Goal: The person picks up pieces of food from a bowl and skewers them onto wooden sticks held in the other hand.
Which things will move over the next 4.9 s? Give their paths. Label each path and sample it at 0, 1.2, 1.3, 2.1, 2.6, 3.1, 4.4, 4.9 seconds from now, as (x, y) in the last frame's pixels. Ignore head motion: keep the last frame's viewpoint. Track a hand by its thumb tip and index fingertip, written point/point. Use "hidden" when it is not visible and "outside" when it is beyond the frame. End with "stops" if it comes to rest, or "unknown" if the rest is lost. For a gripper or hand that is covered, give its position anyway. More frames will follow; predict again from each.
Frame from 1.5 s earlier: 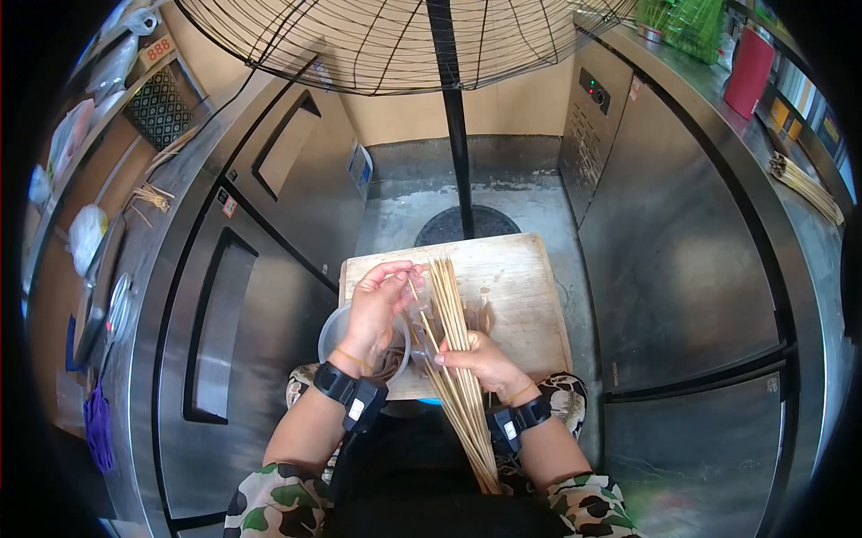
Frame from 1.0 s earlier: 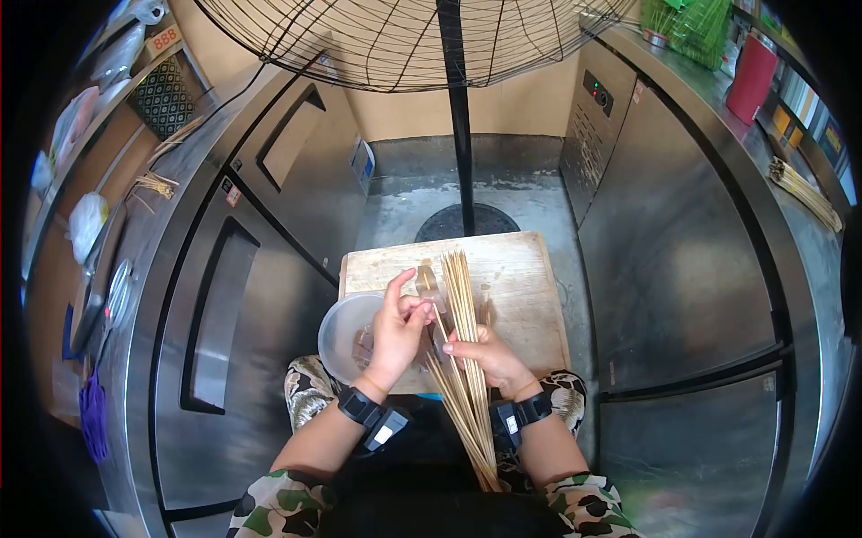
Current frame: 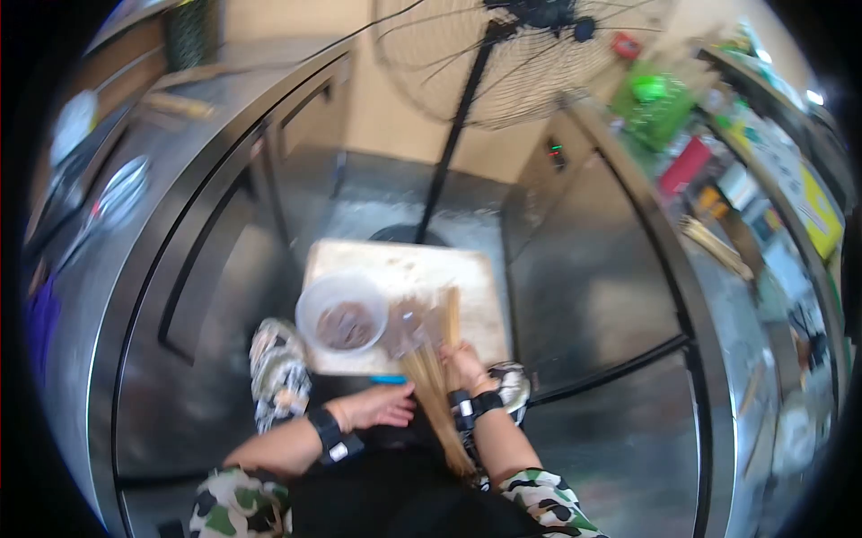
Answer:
left hand: (408, 386)/(412, 398) (393, 403)/(394, 402) (394, 404)/(393, 397) (337, 356)/(342, 356) (341, 361)/(343, 359) (341, 359)/(348, 361) (340, 357)/(357, 366) (340, 357)/(357, 365)

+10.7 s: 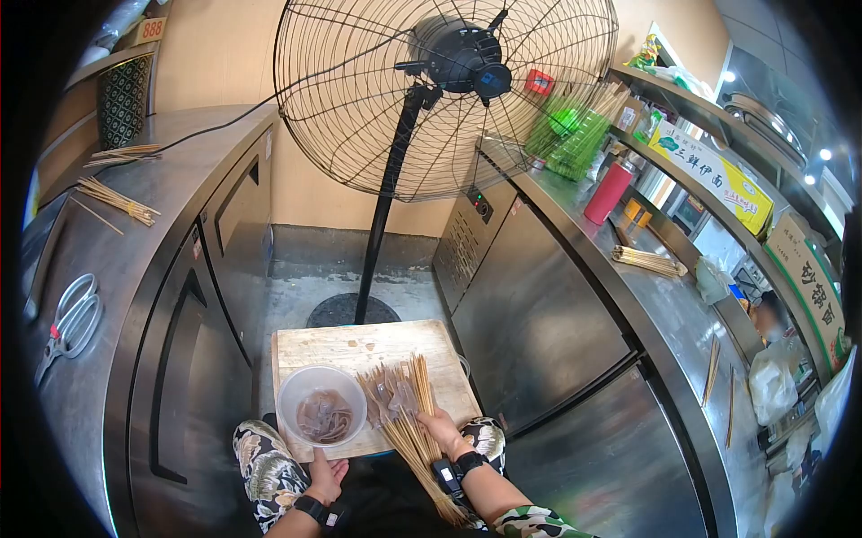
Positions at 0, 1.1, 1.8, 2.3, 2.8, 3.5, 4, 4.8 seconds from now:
translucent food slice: hidden hidden hidden hidden (337, 412) (342, 398) (365, 353) (382, 347)
left hand: (316, 442)/(334, 449) (340, 452)/(350, 459) (340, 408)/(336, 402) (344, 426)/(338, 418) (342, 410)/(342, 407) (334, 394)/(338, 389) (362, 359)/(363, 350) (379, 350)/(383, 344)
right hand: (416, 413)/(413, 412) (418, 413)/(416, 414) (413, 410)/(409, 403) (422, 398)/(422, 397) (412, 404)/(415, 400) (410, 405)/(411, 399) stops

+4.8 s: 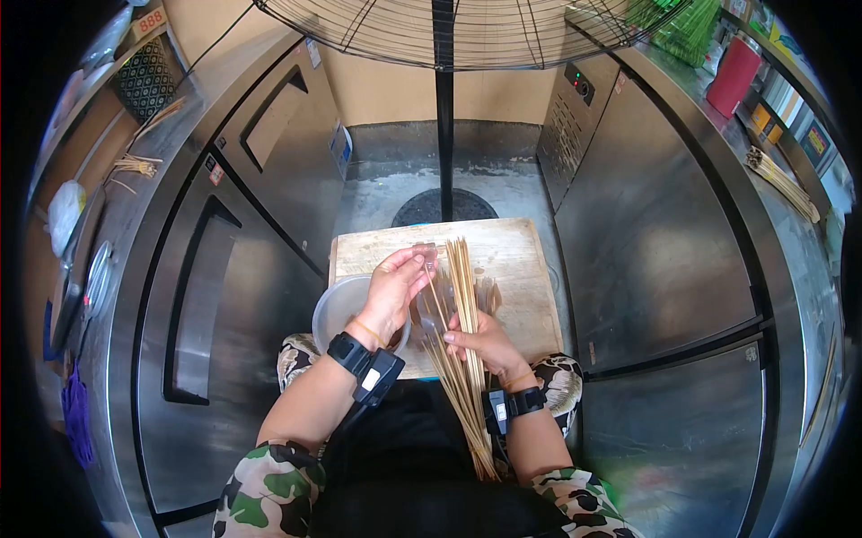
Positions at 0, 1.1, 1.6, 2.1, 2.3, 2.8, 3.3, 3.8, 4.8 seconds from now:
translucent food slice: (426, 254) (431, 267) (429, 272) (432, 282) (428, 274) (430, 283) (430, 284) (436, 287) (432, 304)
left hand: (420, 257)/(429, 250) (426, 265)/(429, 248) (419, 264)/(424, 258) (421, 276)/(428, 273) (420, 271)/(425, 266) (418, 269)/(422, 265) (421, 260)/(425, 250) (429, 303)/(413, 272) (385, 343)/(386, 325)
right hand: (446, 335)/(452, 326) (444, 336)/(451, 326) (444, 335)/(450, 326) (442, 338)/(447, 324) (442, 338)/(447, 323) (443, 339)/(448, 324) (442, 339)/(448, 326) (446, 337)/(452, 322) (465, 340)/(465, 329)

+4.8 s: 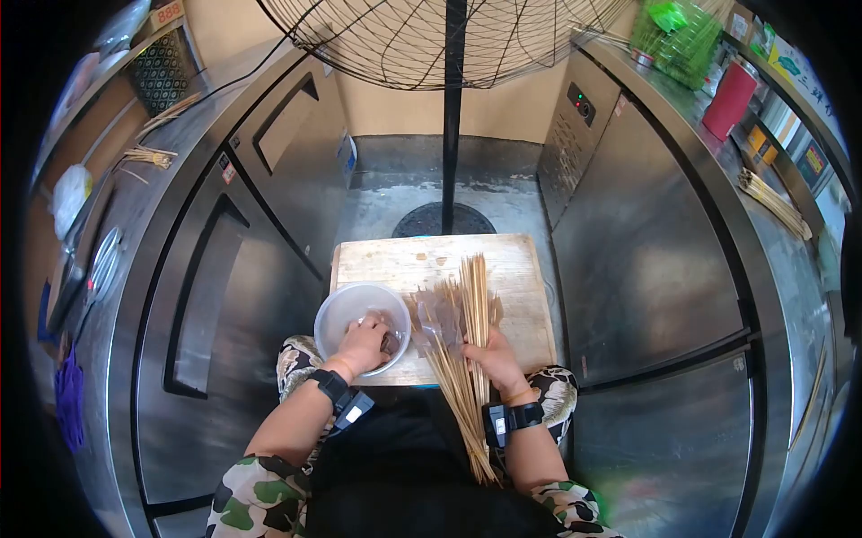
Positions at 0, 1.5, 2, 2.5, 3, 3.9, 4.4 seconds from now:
translucent food slice: hidden hidden (376, 324) (377, 324) (399, 270) (427, 262) (426, 264)
left hand: (384, 349)/(386, 332) (397, 338)/(390, 331) (380, 310)/(381, 324) (377, 314)/(375, 318) (396, 276)/(401, 267) (423, 269)/(431, 261) (422, 256)/(420, 251)
right hand: (464, 348)/(465, 337) (456, 341)/(456, 338) (454, 341)/(454, 337) (452, 342)/(452, 339) (450, 345)/(449, 340) stops

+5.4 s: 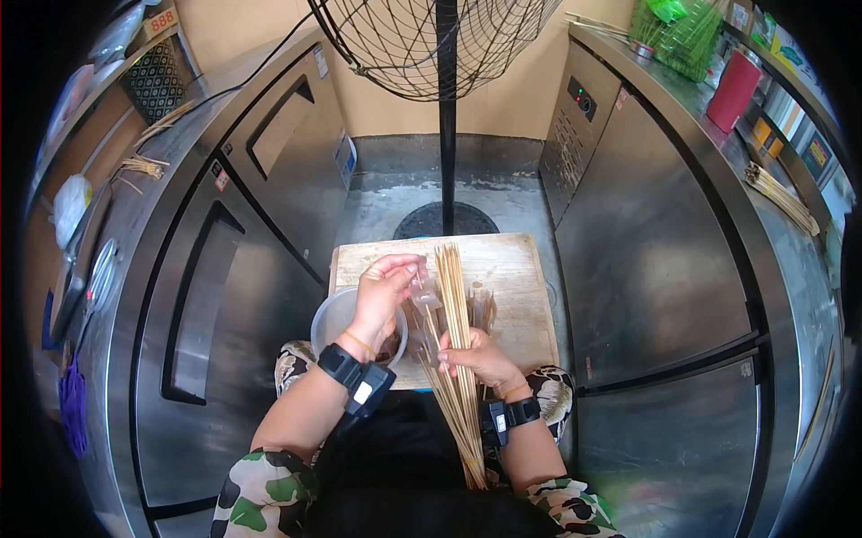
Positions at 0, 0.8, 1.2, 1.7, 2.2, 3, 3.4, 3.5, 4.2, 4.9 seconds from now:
translucent food slice: (424, 285) (435, 309) hidden hidden hidden hidden hidden hidden hidden hidden
translucent food slice: hidden hidden hidden (377, 330) (360, 325) (357, 312) (363, 300) (371, 289) (419, 242) (423, 261)
left hand: (414, 266)/(416, 257) (438, 352)/(445, 336) (376, 342)/(369, 324) (375, 326)/(376, 326) (358, 334)/(357, 323) (349, 308)/(356, 302) (361, 294)/(369, 288) (371, 284)/(379, 278) (416, 231)/(417, 231) (420, 246)/(423, 244)
right hand: (440, 356)/(441, 351) (447, 351)/(447, 347) (457, 346)/(456, 339) (453, 345)/(454, 340) (451, 346)/(452, 342) (450, 347)/(451, 344) (450, 350)/(450, 346) stops

